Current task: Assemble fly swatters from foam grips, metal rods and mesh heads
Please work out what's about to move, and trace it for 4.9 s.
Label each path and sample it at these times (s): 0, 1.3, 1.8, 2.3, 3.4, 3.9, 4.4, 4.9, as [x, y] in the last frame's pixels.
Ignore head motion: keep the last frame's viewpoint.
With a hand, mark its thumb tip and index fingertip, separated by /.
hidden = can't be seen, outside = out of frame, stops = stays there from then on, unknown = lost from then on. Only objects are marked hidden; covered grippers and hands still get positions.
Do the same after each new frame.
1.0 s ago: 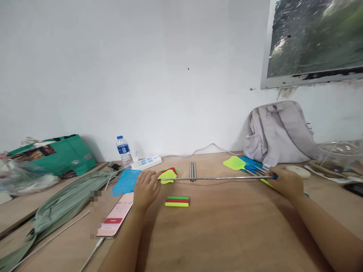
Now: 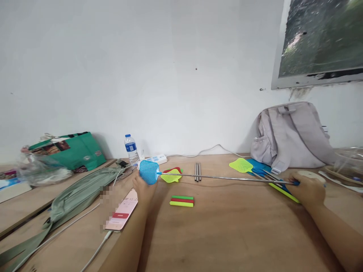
blue telescopic fly swatter: [220, 178] [210, 179] [208, 179] [209, 180] [210, 180] [210, 178] [213, 181] [209, 182]
left hand: [159, 176]/[141, 168] [151, 178]/[135, 177] [155, 179]/[139, 176] [157, 179]/[141, 176] [171, 184]/[154, 173] [174, 181]/[154, 171] [170, 180]/[168, 175] [175, 181]/[173, 174]
right hand: [289, 180]/[294, 185] [272, 184]/[277, 183] [266, 184]/[270, 183] [267, 185]/[271, 185] [255, 185]/[257, 184] [254, 184]/[258, 182] [260, 186]/[262, 182] [252, 188]/[253, 184]

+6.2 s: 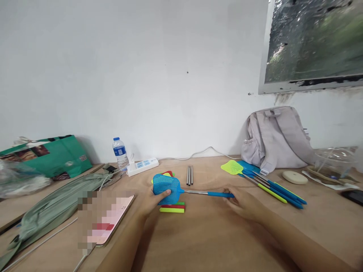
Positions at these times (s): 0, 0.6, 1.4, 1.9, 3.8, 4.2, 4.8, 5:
blue telescopic fly swatter: [193, 192] [193, 195] [247, 168] [255, 174] stops
yellow foam grip: [172, 210] [172, 210] [172, 210] [172, 210] [177, 213] [180, 215] [190, 218] [191, 218]
telescopic metal rod: [192, 175] [192, 175] [192, 175] [192, 175] [205, 183] [232, 194] [224, 210] [223, 211]
left hand: [171, 190]/[169, 185] [174, 191]/[168, 185] [149, 182]/[151, 183] [165, 189]/[163, 193] [180, 217]/[183, 217] [186, 219]/[189, 220] [197, 221]/[194, 220] [199, 221]/[196, 220]
right hand: [227, 201]/[222, 197] [221, 203]/[218, 200] [257, 176]/[255, 174] [228, 192]/[224, 187] [210, 184]/[212, 185] [218, 197]/[221, 197] [215, 201]/[211, 213] [214, 203]/[210, 214]

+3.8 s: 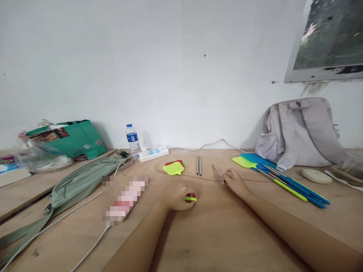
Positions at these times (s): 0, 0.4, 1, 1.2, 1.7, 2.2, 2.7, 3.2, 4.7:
yellow foam grip: [189, 199] [192, 201] [202, 204] [203, 205] [209, 200] [221, 211] [223, 212] [244, 200] [248, 195]
telescopic metal rod: [218, 173] [249, 186] [243, 200] [242, 201] [242, 198] [251, 209] [256, 219] [268, 208] [235, 191]
yellow mesh swatter head: [174, 168] [174, 168] [174, 168] [174, 168] [174, 168] [174, 168] [174, 168] [176, 168] [194, 185]
left hand: [192, 203]/[195, 203] [198, 205]/[201, 206] [209, 208]/[205, 206] [211, 208]/[207, 207] [213, 203]/[215, 202] [228, 215]/[234, 214] [225, 219]/[227, 207] [168, 178]/[174, 168] [185, 171]/[178, 169]
right hand: [222, 175]/[224, 175] [232, 188]/[234, 188] [230, 191]/[225, 202] [228, 193]/[223, 203] [232, 193]/[229, 198] [230, 197]/[225, 206] [231, 210]/[222, 206] [243, 201]/[246, 207] [238, 196]/[232, 192]

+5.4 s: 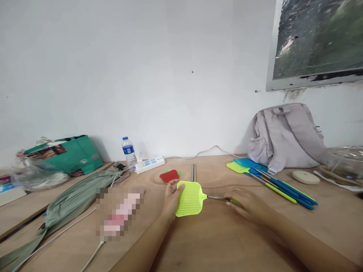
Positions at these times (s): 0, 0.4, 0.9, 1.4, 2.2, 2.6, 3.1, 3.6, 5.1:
yellow foam grip: [238, 203] [238, 203] [241, 201] [243, 200] [246, 203] [239, 204] [242, 205] [237, 202] hidden
telescopic metal rod: [220, 198] [220, 198] [221, 198] [224, 200] [225, 204] [222, 199] [220, 202] [218, 201] [217, 189]
yellow mesh swatter head: [189, 199] [189, 199] [189, 200] [191, 205] [191, 205] [191, 190] [182, 198] [180, 201] [157, 192]
left hand: [184, 184]/[179, 182] [184, 185]/[180, 182] [188, 191]/[187, 182] [197, 201]/[196, 195] [197, 206]/[195, 193] [197, 196]/[203, 187] [206, 204]/[211, 200] [205, 205]/[204, 209] [179, 193]/[178, 200]
right hand: [230, 204]/[223, 200] [230, 204]/[222, 200] [232, 201]/[224, 198] [232, 204]/[227, 200] [227, 209]/[223, 207] [224, 202]/[218, 200] [222, 206]/[219, 205] [223, 205]/[220, 202] [252, 188]/[250, 189]

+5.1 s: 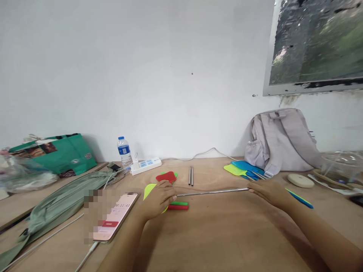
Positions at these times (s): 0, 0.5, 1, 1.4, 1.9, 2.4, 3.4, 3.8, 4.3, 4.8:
telescopic metal rod: [214, 192] [218, 193] [222, 176] [204, 184] [183, 201] [182, 198] [184, 185] [185, 184] [182, 184] [204, 183]
yellow mesh swatter head: [153, 195] [155, 195] [166, 169] [139, 176] [116, 175] [105, 177] [83, 184] [79, 184] [76, 184] [121, 179]
left hand: [177, 196]/[175, 203] [176, 196]/[176, 203] [161, 179]/[150, 168] [168, 178]/[176, 178] [145, 178]/[148, 189] [137, 177]/[141, 187] [115, 176]/[123, 186] [113, 177]/[121, 186] [112, 176]/[119, 185] [126, 176]/[138, 172]
right hand: [249, 190]/[248, 191] [258, 191]/[256, 191] [259, 184]/[259, 183] [238, 191]/[236, 190] [214, 212]/[219, 226] [223, 208]/[231, 221] [241, 189]/[240, 192] [246, 187]/[245, 189] [246, 188]/[245, 191] [265, 188]/[268, 188]

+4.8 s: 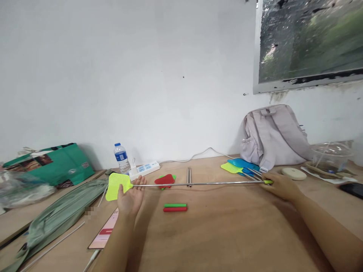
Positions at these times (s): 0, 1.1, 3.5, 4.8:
yellow foam grip: [271, 182] [292, 182] [254, 185] [218, 202]
telescopic metal rod: [201, 184] [216, 183] [210, 184] [203, 196]
yellow mesh swatter head: [119, 187] [128, 184] hidden [174, 184]
left hand: [124, 183]/[136, 178] [121, 184]/[117, 179] unknown
right hand: [260, 184]/[263, 184] [279, 180]/[285, 184] [245, 188]/[246, 182] [218, 208]/[212, 203]

